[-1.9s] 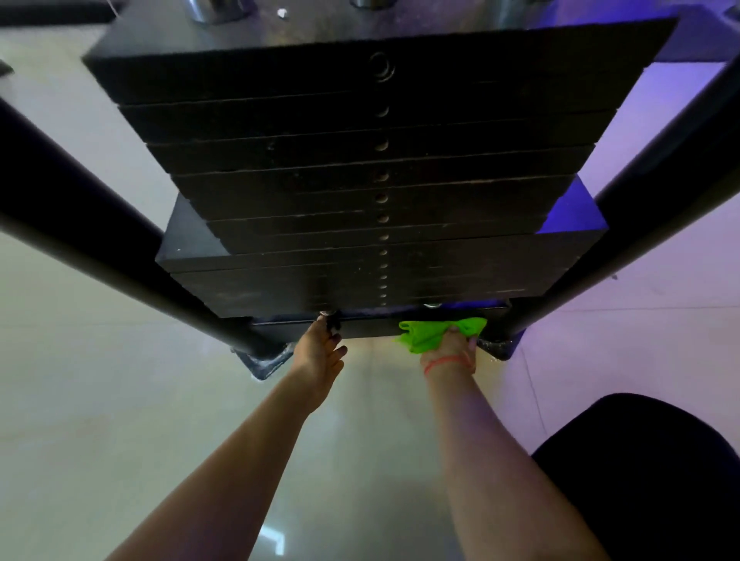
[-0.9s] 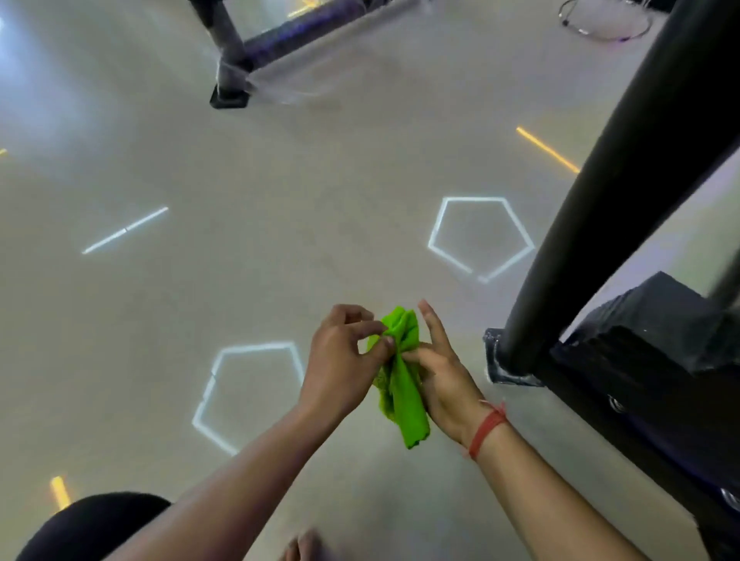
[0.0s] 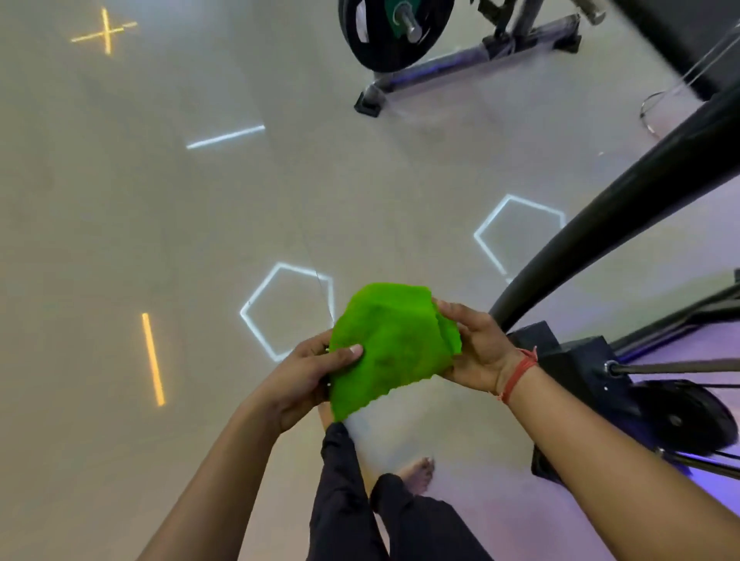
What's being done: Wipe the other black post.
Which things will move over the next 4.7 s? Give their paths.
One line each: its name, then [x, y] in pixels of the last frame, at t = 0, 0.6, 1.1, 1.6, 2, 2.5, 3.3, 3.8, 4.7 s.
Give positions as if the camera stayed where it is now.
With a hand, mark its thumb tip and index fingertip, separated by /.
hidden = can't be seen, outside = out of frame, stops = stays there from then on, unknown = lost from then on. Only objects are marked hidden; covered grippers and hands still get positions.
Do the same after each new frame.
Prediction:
green cloth: [391, 341] [305, 286] [336, 155] [484, 50] [624, 15] outside hidden hidden hidden
left hand: [363, 352]/[369, 338] [250, 257]/[272, 262] [310, 138]/[318, 104] [467, 19]/[475, 3] outside outside unknown
right hand: [427, 309]/[395, 305] [366, 273]/[337, 275] [336, 139]/[337, 131] [485, 31]/[492, 28] [634, 5]/[649, 4] outside unknown

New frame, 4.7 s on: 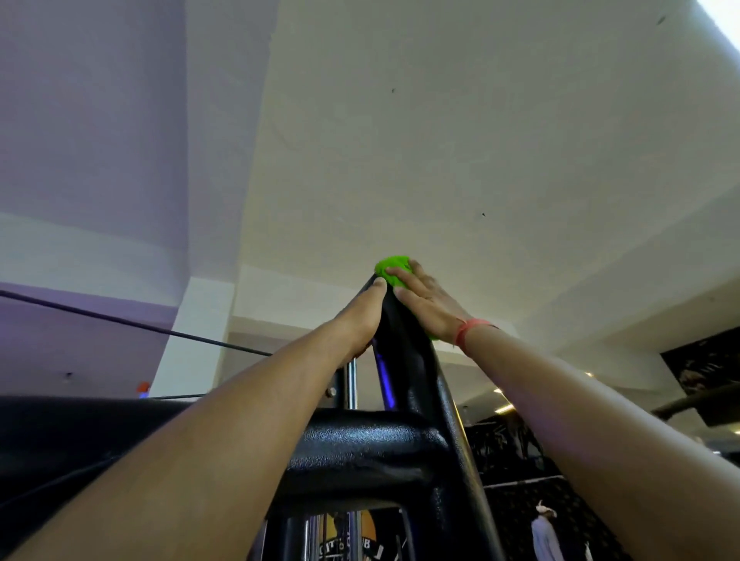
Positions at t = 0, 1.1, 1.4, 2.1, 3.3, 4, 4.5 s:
green cloth: [395, 273] [413, 336] [407, 324] [435, 382] [470, 520] outside outside
left hand: [382, 279]/[393, 300] [385, 293]/[391, 320] [384, 293]/[377, 324] [411, 316]/[386, 342] outside/[423, 556] outside outside
right hand: [393, 287]/[385, 266] [404, 327]/[400, 298] [386, 304]/[386, 279] [413, 350]/[413, 318] [445, 488]/[437, 425] outside/[482, 513] outside

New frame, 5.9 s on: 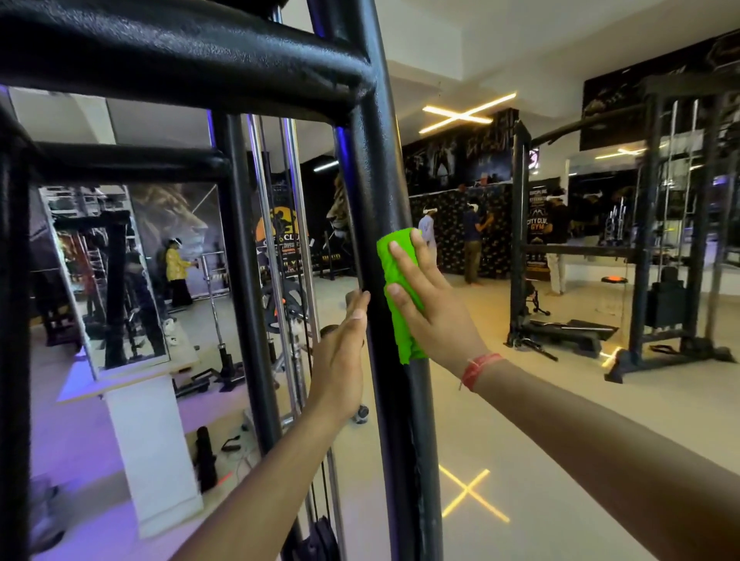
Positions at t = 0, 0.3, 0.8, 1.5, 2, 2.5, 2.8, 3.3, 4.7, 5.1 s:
green cloth: [402, 295] [409, 329] [419, 378] [431, 416] [433, 479] [438, 533] [441, 553] [434, 539] outside outside
left hand: [365, 309]/[378, 291] [367, 345]/[376, 322] [378, 380]/[378, 354] [382, 444]/[385, 421] [391, 486]/[393, 469] [396, 506]/[401, 487] [399, 522]/[401, 505] outside/[398, 528] outside outside
right hand: [392, 286]/[393, 243] [399, 323]/[397, 278] [410, 383]/[410, 340] [425, 430]/[428, 386] [435, 503]/[429, 460] [443, 553]/[432, 510] outside/[439, 527] [448, 559]/[440, 520] outside/[413, 538] outside

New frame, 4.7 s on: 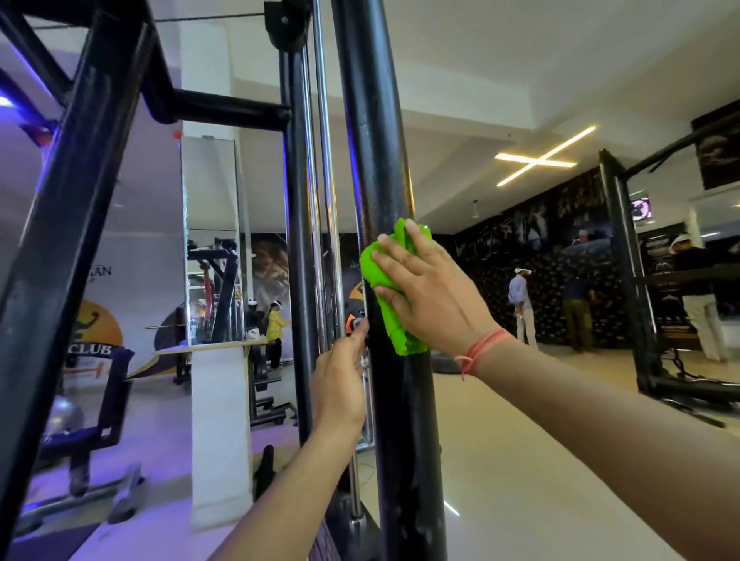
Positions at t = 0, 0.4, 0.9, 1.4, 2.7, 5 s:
green cloth: [393, 287] [405, 343] [419, 354] [423, 365] [415, 518] outside
left hand: [361, 334]/[375, 318] [352, 346]/[366, 328] [352, 355]/[373, 343] [358, 375]/[375, 358] [357, 488]/[378, 476] outside
right hand: [379, 287]/[378, 252] [395, 341]/[393, 299] [401, 348]/[397, 307] [418, 344]/[430, 307] [408, 537]/[396, 484] outside

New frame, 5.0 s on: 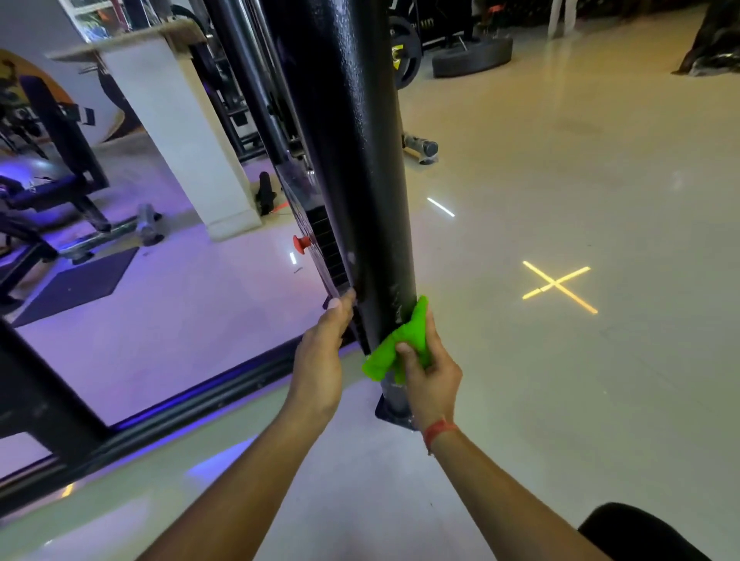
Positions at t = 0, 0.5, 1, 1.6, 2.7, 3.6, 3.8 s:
green cloth: [400, 345] [400, 369] [393, 383] [400, 404] [404, 413] [379, 378] [379, 374]
left hand: [337, 302]/[355, 288] [352, 332]/[366, 325] [361, 352]/[377, 353] [355, 355]/[369, 354] [376, 383]/[394, 386] [339, 405]/[367, 407] [348, 407]/[375, 404]
right hand: [402, 343]/[429, 306] [396, 372]/[426, 339] [394, 387]/[428, 358] [405, 408]/[424, 382] [415, 412]/[414, 393] [367, 401]/[371, 383] [377, 407]/[368, 382]

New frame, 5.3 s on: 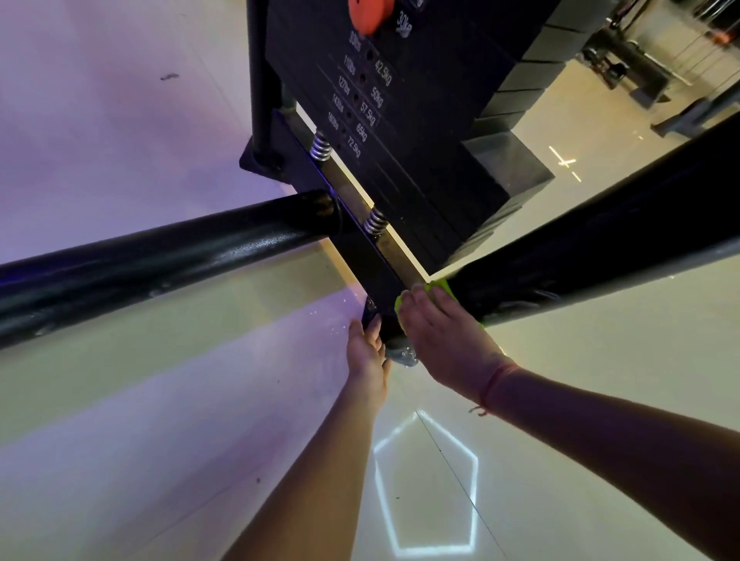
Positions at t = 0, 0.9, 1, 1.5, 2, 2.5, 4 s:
green cloth: [423, 298] [516, 280] [536, 257] [666, 208] outside hidden outside
left hand: [357, 322]/[380, 318] [418, 292]/[430, 291] [448, 282]/[440, 286] unknown
right hand: [424, 334]/[415, 295] [521, 319]/[484, 267] [549, 294]/[519, 234] unknown

